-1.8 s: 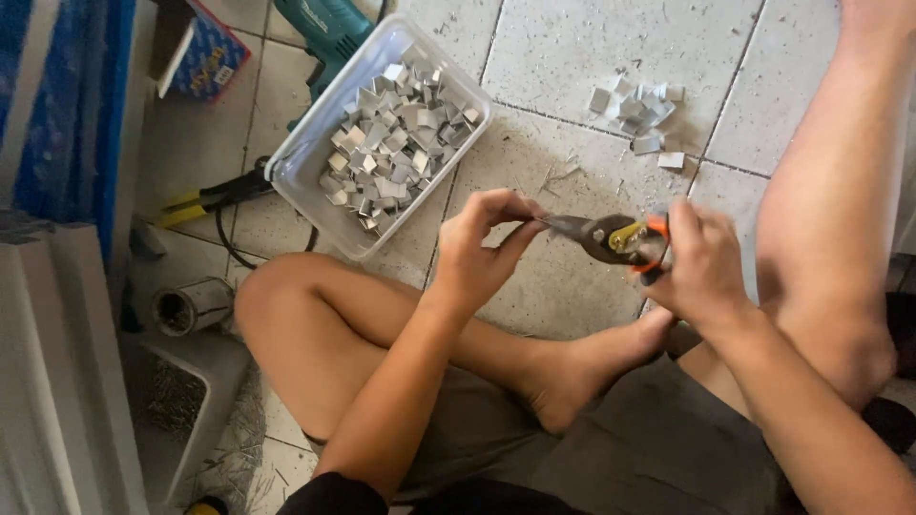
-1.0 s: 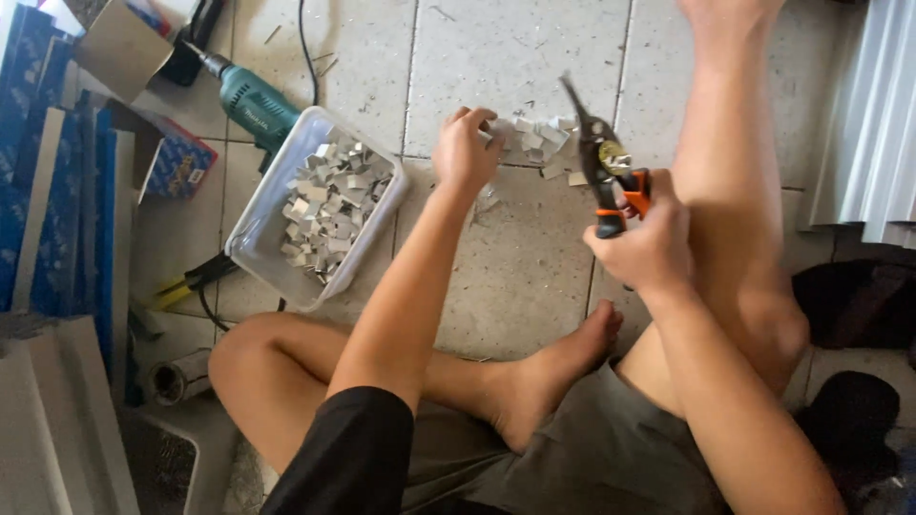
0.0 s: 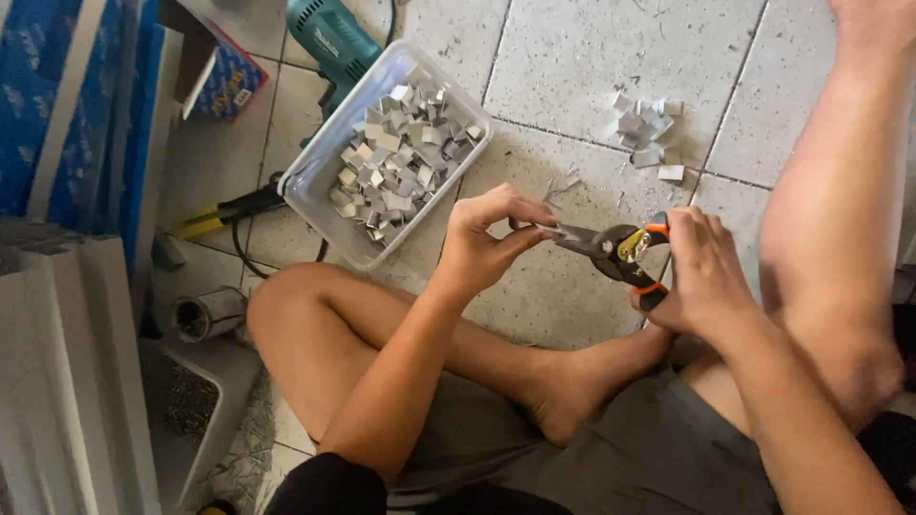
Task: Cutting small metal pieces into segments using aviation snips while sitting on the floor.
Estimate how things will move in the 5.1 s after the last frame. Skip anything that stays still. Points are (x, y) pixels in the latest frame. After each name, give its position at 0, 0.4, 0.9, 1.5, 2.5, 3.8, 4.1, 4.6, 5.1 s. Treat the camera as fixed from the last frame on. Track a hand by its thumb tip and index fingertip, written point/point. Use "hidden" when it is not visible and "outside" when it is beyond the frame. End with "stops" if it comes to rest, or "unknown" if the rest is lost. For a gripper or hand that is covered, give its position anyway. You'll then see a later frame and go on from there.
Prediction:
aviation snips with orange and black handles: (624, 252) (628, 257) (619, 252) (839, 166) (613, 257) (608, 267) (739, 169) (708, 170) (612, 232)
small metal angle piece: (670, 173) (670, 173) (670, 173) (670, 173) (534, 250) (525, 271) hidden hidden hidden
small metal angle piece: (647, 157) (647, 157) (647, 157) (647, 157) (647, 157) (647, 157) (647, 157) (612, 175) (542, 207)
left hand: (554, 238)/(552, 223) (555, 250)/(554, 235) (548, 248)/(553, 233) (662, 195)/(682, 164) (528, 258)/(532, 244) (524, 275)/(523, 263) (455, 174)/(420, 129) (608, 186)/(612, 172) (542, 212)/(537, 178)
right hand: (637, 293)/(662, 221) (650, 283)/(664, 232) (658, 260)/(680, 243) (755, 212)/(815, 193) (653, 297)/(672, 215) (639, 267)/(665, 239) (712, 222)/(779, 180) (682, 244)/(753, 195) (636, 285)/(667, 216)

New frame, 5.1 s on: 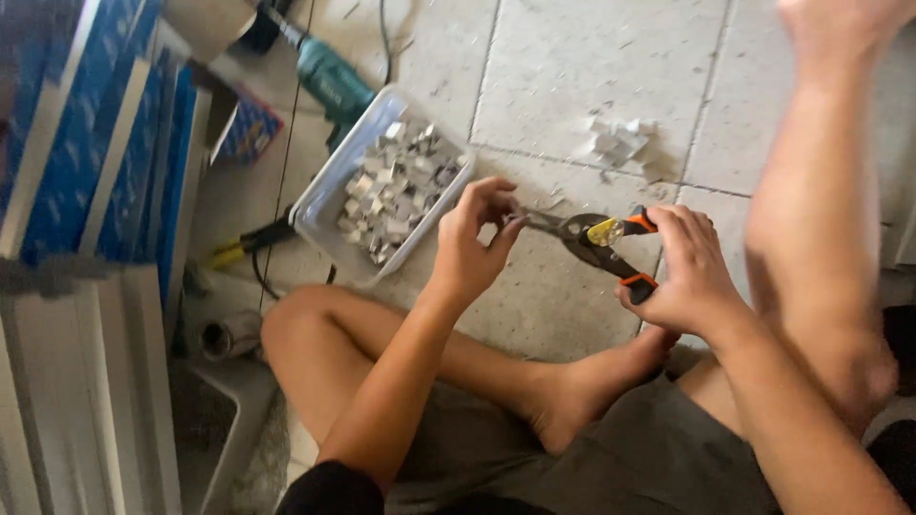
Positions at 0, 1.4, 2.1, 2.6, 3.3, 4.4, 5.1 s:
aviation snips with orange and black handles: (594, 237) (602, 251) (763, 157) (654, 192) (595, 249) (598, 247) (698, 174)
small metal angle piece: hidden hidden hidden (571, 225) (515, 228) (515, 240) hidden
left hand: (518, 219)/(508, 187) (517, 239)/(496, 209) (636, 186)/(636, 161) (565, 219)/(577, 211) (518, 236)/(510, 194) (523, 245)/(509, 203) (592, 160)/(579, 149)
right hand: (621, 287)/(643, 220) (636, 276)/(653, 248) (708, 223)/(756, 201) (663, 258)/(692, 214) (632, 290)/(646, 230) (646, 246)/(659, 233) (692, 226)/(753, 177)

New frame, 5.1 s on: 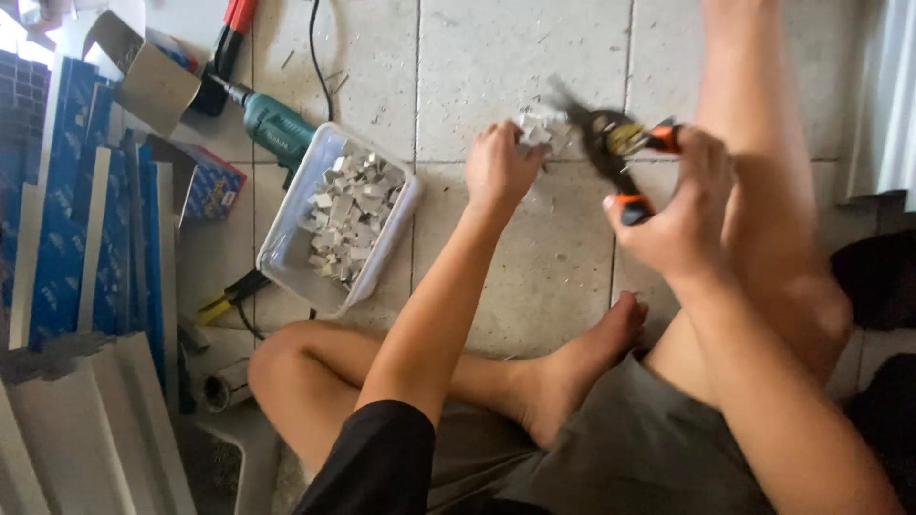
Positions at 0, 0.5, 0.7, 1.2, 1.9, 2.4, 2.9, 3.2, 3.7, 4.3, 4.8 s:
aviation snips with orange and black handles: (611, 142) (572, 158) (562, 173) (527, 224) (537, 238) (547, 226) (542, 237) (580, 157) (641, 91) (525, 240) (530, 253)
small metal angle piece: (532, 136) (482, 180) (458, 235) (437, 225) (440, 240) (434, 243) (440, 254) hidden hidden hidden hidden
small metal angle piece: hidden hidden hidden hidden hidden hidden hidden hidden (539, 139) (407, 245) (405, 257)
left hand: (531, 145)/(517, 136) (476, 188)/(471, 187) (451, 234)/(456, 227) (436, 220)/(420, 194) (437, 237)/(412, 207) (432, 253)/(403, 221) (437, 252)/(407, 226) (365, 211)/(345, 194) (543, 150)/(535, 143) (404, 248)/(387, 239) (405, 261)/(390, 252)
right hand: (620, 192)/(659, 135) (593, 214)/(625, 152) (569, 233)/(591, 170) (540, 267)/(555, 194) (551, 270)/(550, 219) (571, 252)/(566, 207) (583, 247)/(578, 223) (586, 209)/(602, 168) (607, 177)/(642, 154) (549, 283)/(535, 209) (549, 277)/(551, 221)

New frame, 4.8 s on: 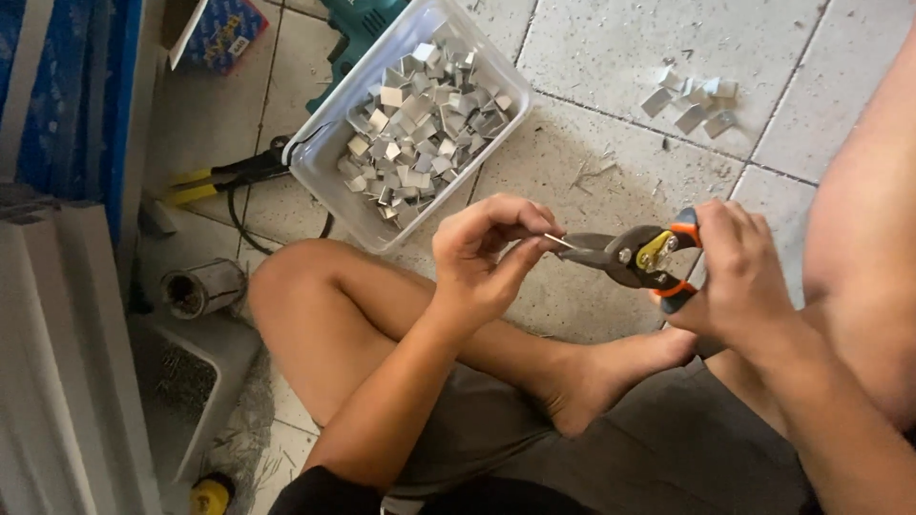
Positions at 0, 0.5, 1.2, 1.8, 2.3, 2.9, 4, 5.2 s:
aviation snips with orange and black handles: (641, 256) (801, 160) (729, 195) (638, 246) (656, 251) (802, 168) (635, 257) (777, 169)
small metal angle piece: (655, 103) (655, 103) (626, 180) (547, 240) (546, 236) hidden hidden hidden
small metal angle piece: hidden hidden hidden hidden hidden (650, 95) (552, 249) hidden
left hand: (550, 246)/(542, 230) (476, 166)/(471, 134) (613, 184)/(621, 166) (536, 241)/(539, 223) (525, 229)/(520, 202) (659, 102)/(639, 73) (547, 252)/(545, 214) (637, 112)/(638, 103)
right hand: (655, 288)/(688, 229) (745, 229)/(804, 197) (727, 254)/(814, 180) (672, 277)/(688, 220) (701, 259)/(722, 252) (755, 245)/(811, 212) (677, 287)/(699, 225) (738, 247)/(790, 217)

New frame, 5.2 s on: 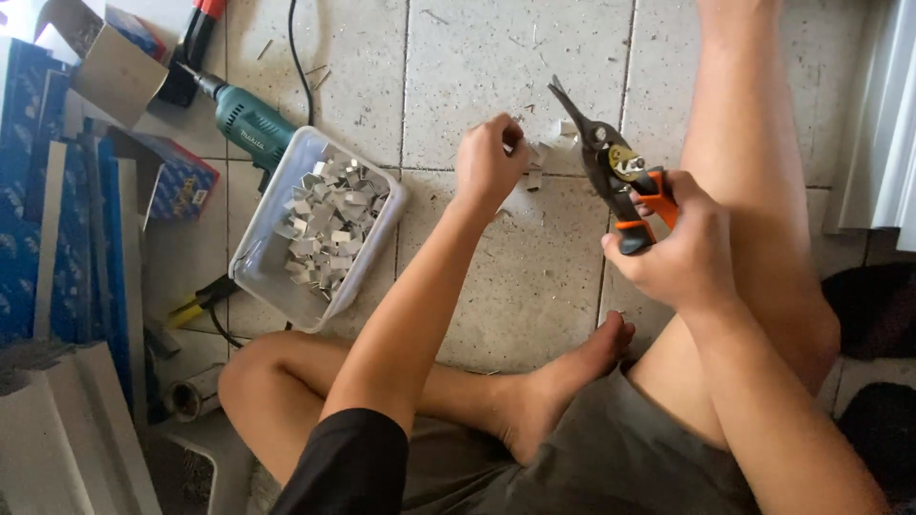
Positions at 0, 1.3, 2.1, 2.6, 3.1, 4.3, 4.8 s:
aviation snips with orange and black handles: (613, 163) (525, 271) (594, 185) (580, 195) (532, 269) (571, 198) (525, 274)
small metal angle piece: (515, 147) (415, 275) hidden hidden hidden hidden hidden
small metal angle piece: (534, 180) (534, 180) (534, 180) (519, 212) (423, 275) hidden hidden
small metal angle piece: hidden (501, 161) (501, 161) (501, 161) (501, 161) (502, 190) (395, 287)
left hand: (521, 145)/(521, 137) (423, 283)/(378, 217) (385, 227)/(350, 197) (516, 219)/(522, 206) (428, 281)/(399, 254) (501, 186)/(495, 183) (412, 288)/(389, 278)
right hand: (610, 236)/(638, 199) (566, 308)/(558, 230) (601, 237)/(626, 187) (595, 258)/(625, 193) (576, 307)/(565, 230) (571, 276)/(595, 225) (570, 315)/(556, 234)

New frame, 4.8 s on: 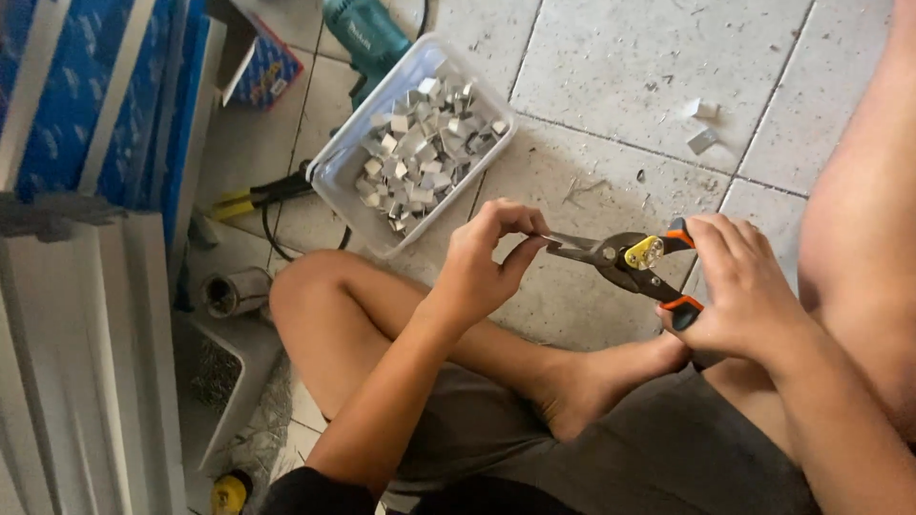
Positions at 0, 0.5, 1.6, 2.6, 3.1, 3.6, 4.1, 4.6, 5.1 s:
aviation snips with orange and black handles: (631, 259) (629, 274) (770, 183) (631, 262) (832, 168) (754, 188) (750, 178) (690, 211) (652, 262)
small metal angle piece: (548, 239) (530, 254) hidden hidden hidden hidden hidden hidden hidden
small metal angle piece: (701, 110) (701, 110) (680, 133) (531, 252) hidden hidden hidden hidden hidden
small metal angle piece: (701, 142) (701, 142) (701, 142) (701, 142) (701, 142) (701, 142) (666, 159) (598, 204) (540, 263)
left hand: (538, 245)/(527, 229) (531, 259)/(489, 248) (676, 128)/(680, 129) (524, 253)/(522, 184) (632, 188)/(632, 130) (639, 173)/(638, 159) (659, 179)/(656, 143) (595, 213)/(587, 209) (546, 258)/(540, 253)
right hand: (669, 312)/(686, 224) (657, 299)/(671, 252) (712, 261)/(797, 191) (695, 261)/(708, 260) (758, 245)/(839, 194) (716, 263)/(802, 209) (707, 265)/(783, 211) (695, 288)/(754, 204) (700, 291)/(714, 243)

